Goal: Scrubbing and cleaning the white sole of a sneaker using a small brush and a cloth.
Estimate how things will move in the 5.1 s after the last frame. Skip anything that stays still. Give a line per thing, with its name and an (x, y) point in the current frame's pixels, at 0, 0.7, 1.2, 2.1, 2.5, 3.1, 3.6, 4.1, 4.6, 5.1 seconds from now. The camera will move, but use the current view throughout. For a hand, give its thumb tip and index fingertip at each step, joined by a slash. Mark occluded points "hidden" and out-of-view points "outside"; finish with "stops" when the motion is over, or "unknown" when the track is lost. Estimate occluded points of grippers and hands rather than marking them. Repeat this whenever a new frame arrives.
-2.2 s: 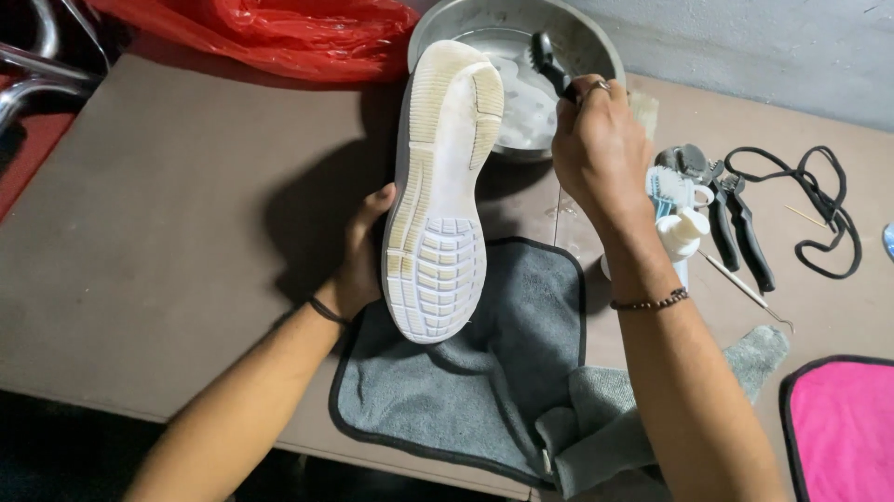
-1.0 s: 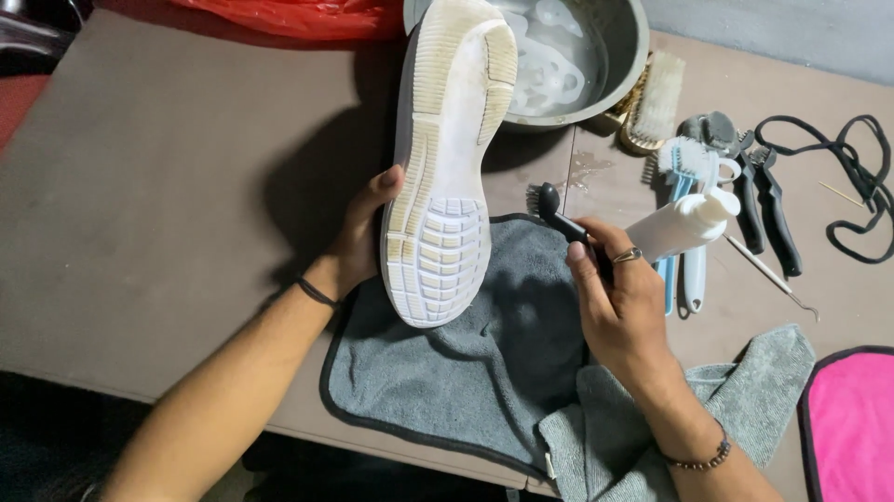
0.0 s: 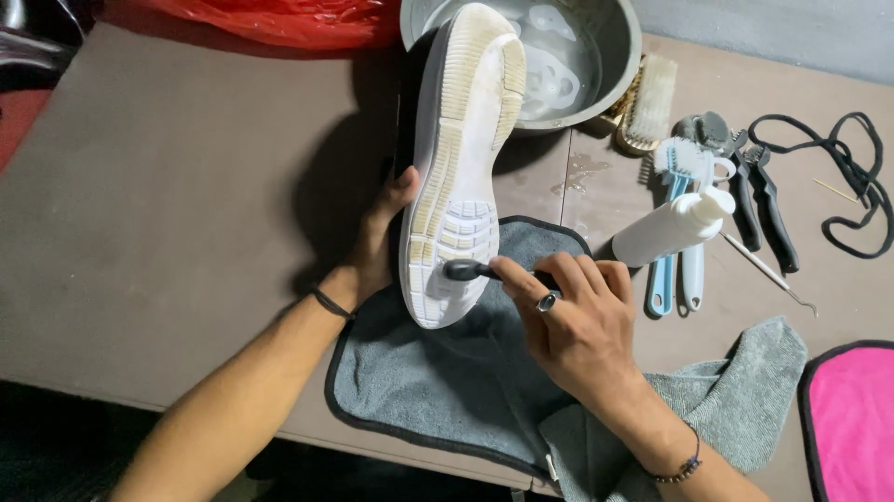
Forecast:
black sneaker with white sole: (455, 167) (457, 167) (454, 161) (460, 161) (459, 163) (458, 169) (459, 162) (461, 165) (458, 158) (441, 155)
small black brush: (486, 271) (479, 260) (492, 260) (485, 265) (491, 252) (485, 257) (475, 250) (490, 255) (481, 248) (466, 242)
left hand: (440, 162)/(469, 147) (420, 152)/(457, 146) (408, 145)/(452, 145) (444, 158)/(477, 148) (432, 147)/(478, 148) (420, 172)/(474, 158) (441, 148)/(481, 142) (445, 155)/(465, 138) (440, 142)/(467, 125) (418, 144)/(462, 140)
right hand: (518, 285)/(497, 259) (509, 272)/(489, 249) (513, 275)/(501, 252) (530, 286)/(494, 263) (539, 275)/(499, 252) (529, 286)/(497, 255) (487, 248)/(496, 252) (501, 246)/(516, 264) (491, 245)/(511, 255) (473, 240)/(490, 248)

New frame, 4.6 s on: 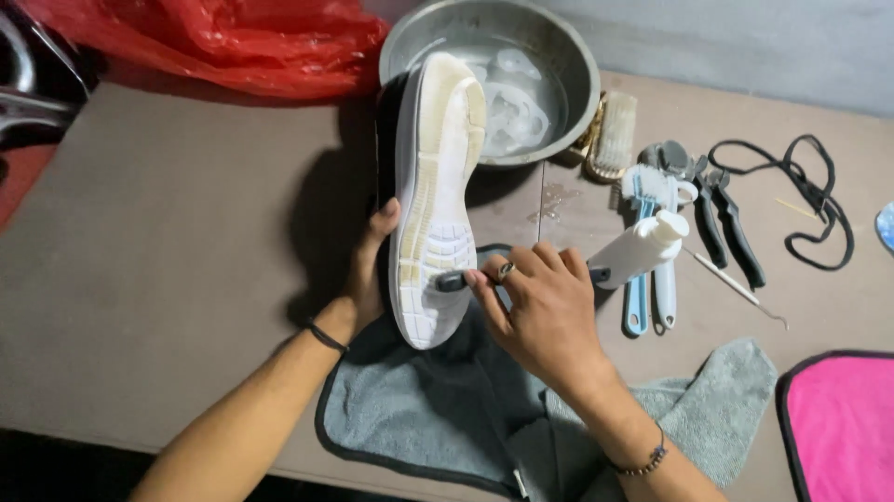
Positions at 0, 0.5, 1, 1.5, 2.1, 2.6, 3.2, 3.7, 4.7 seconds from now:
black sneaker with white sole: (434, 199) (420, 197) (410, 190) (398, 197) (399, 214) (391, 203) stops
small black brush: (462, 280) (449, 275) (490, 258) (508, 246) (510, 251) (495, 250) (486, 259) (485, 263) (490, 257)
left hand: (416, 187)/(443, 168) (397, 189)/(439, 181) (395, 217)/(409, 194) (417, 242)/(421, 204) (479, 280)/(488, 219) (451, 267)/(456, 229) (453, 262)/(453, 235) (449, 266)/(451, 238) (454, 268)/(441, 225)
right hand: (472, 277)/(492, 285) (455, 273)/(472, 280) (501, 248)/(507, 267) (520, 245)/(529, 262) (520, 246)/(532, 263) (501, 260)/(518, 279) (491, 272)/(507, 284) (492, 274)/(507, 285) (497, 267)/(512, 277)

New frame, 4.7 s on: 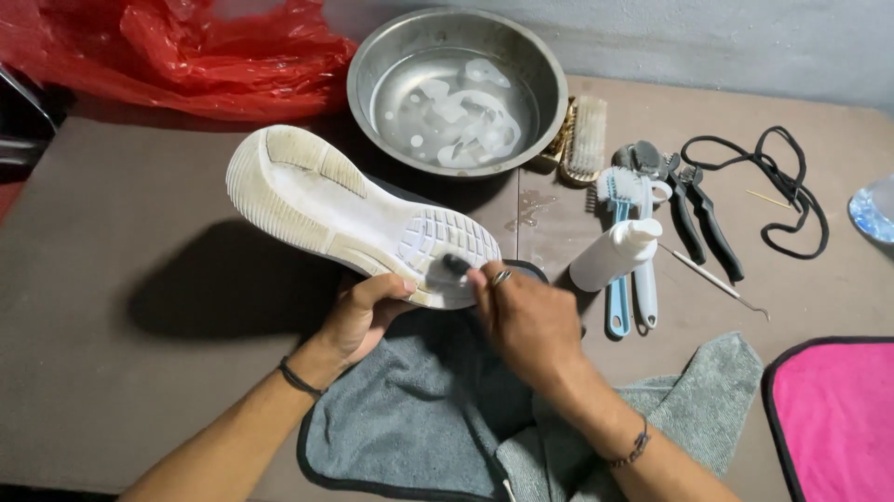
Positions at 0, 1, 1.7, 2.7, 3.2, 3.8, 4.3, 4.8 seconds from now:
small black brush: (465, 269) (476, 259) (453, 284) (438, 291) (441, 291) (469, 264) (456, 278) (451, 289)
left hand: (427, 283)/(415, 240) (428, 282)/(419, 245) (435, 290)/(425, 246) stops
right hand: (473, 279)/(489, 287) (481, 269)/(498, 280) (461, 294)/(476, 303) (446, 302)/(462, 313) (449, 301)/(465, 311) (475, 274)/(494, 289) (463, 290)/(480, 299) (461, 298)/(476, 310)

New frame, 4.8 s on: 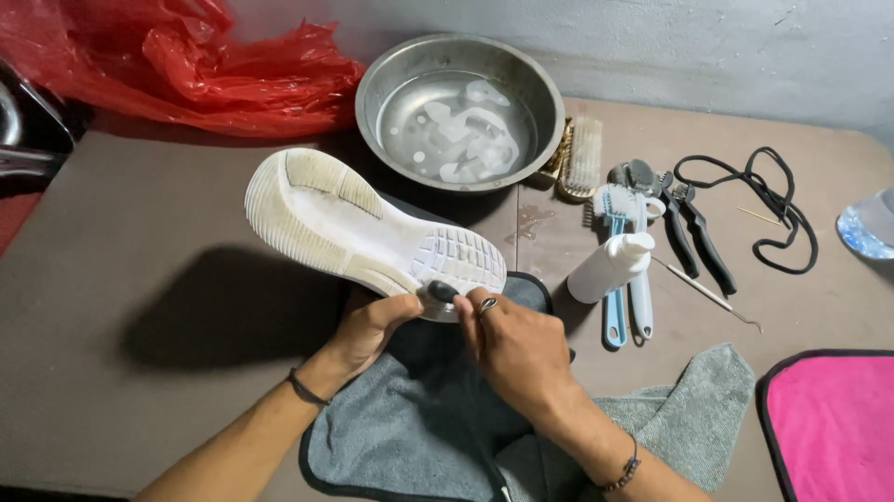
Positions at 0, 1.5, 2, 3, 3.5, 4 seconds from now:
small black brush: (451, 296) (463, 279) (478, 261) (462, 277) (472, 274) (481, 274)
right hand: (460, 305)/(475, 316) (466, 291)/(482, 301) (486, 272)/(501, 286) (470, 286)/(484, 292) (475, 285)/(490, 296) (486, 282)/(502, 299)

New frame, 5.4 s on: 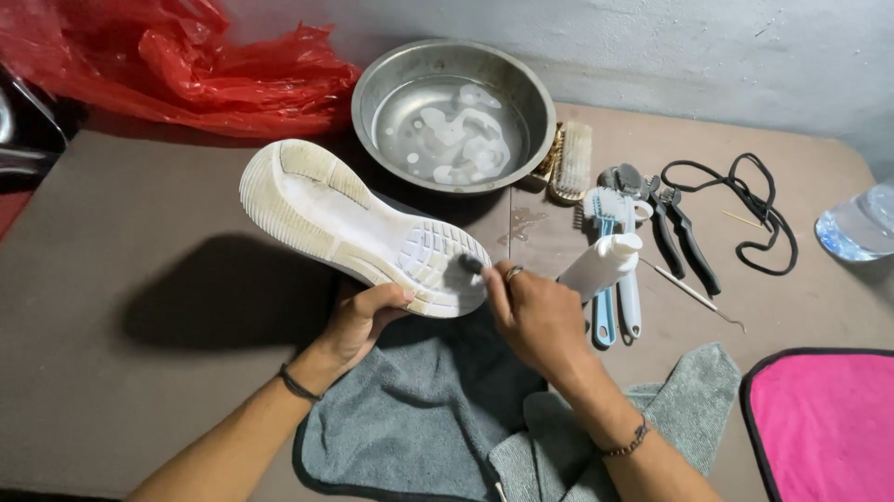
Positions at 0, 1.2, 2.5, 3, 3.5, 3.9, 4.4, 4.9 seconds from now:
small black brush: (479, 268) (479, 272) (452, 300) (471, 270) (468, 258) (427, 297) (445, 280) (464, 255)
left hand: (429, 296)/(410, 251) (432, 296)/(414, 251) (406, 301)/(418, 254) (427, 294)/(410, 255) (425, 293)/(405, 255) (424, 304)/(412, 259) (428, 303)/(417, 257) (429, 299)/(413, 251)
right hand: (479, 278)/(494, 291) (481, 281)/(500, 301) (459, 311)/(475, 322) (471, 280)/(486, 300) (473, 267)/(491, 285) (433, 308)/(448, 318) (449, 289)/(467, 302) (465, 266)/(485, 282)

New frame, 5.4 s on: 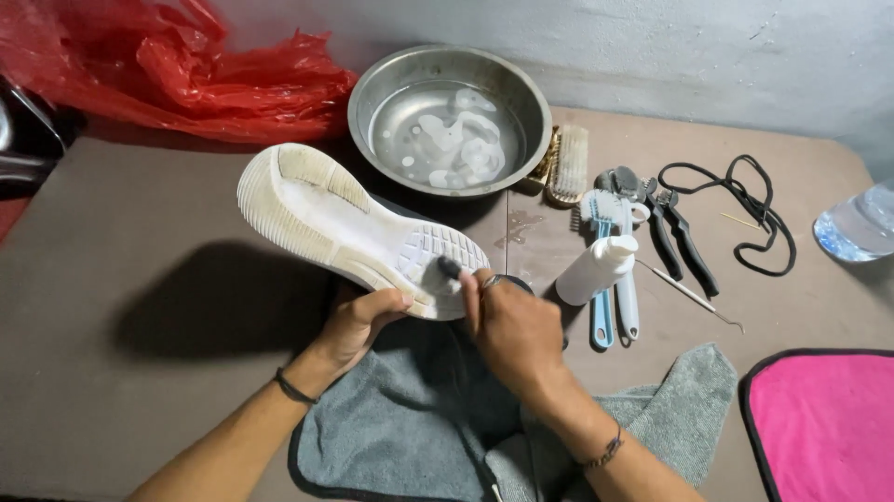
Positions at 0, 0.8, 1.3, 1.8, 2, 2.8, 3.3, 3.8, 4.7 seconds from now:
small black brush: (457, 272) (448, 289) (440, 303) (459, 274) (471, 256) (438, 300) (435, 288) (446, 276) (430, 299)
left hand: (422, 301)/(412, 260) (423, 302)/(409, 256) (421, 300)/(410, 258) (423, 302)/(407, 259) (428, 299)/(408, 253) (426, 305)/(415, 255) (412, 311)/(406, 266) (432, 314)/(417, 262) (408, 308)/(433, 278)
right hand: (460, 282)/(479, 296) (454, 297)/(471, 307) (447, 312)/(463, 326) (462, 284)/(478, 297) (476, 266)/(490, 277) (445, 311)/(455, 316) (441, 301)/(451, 308) (448, 287)/(464, 301) (437, 311)/(454, 321)

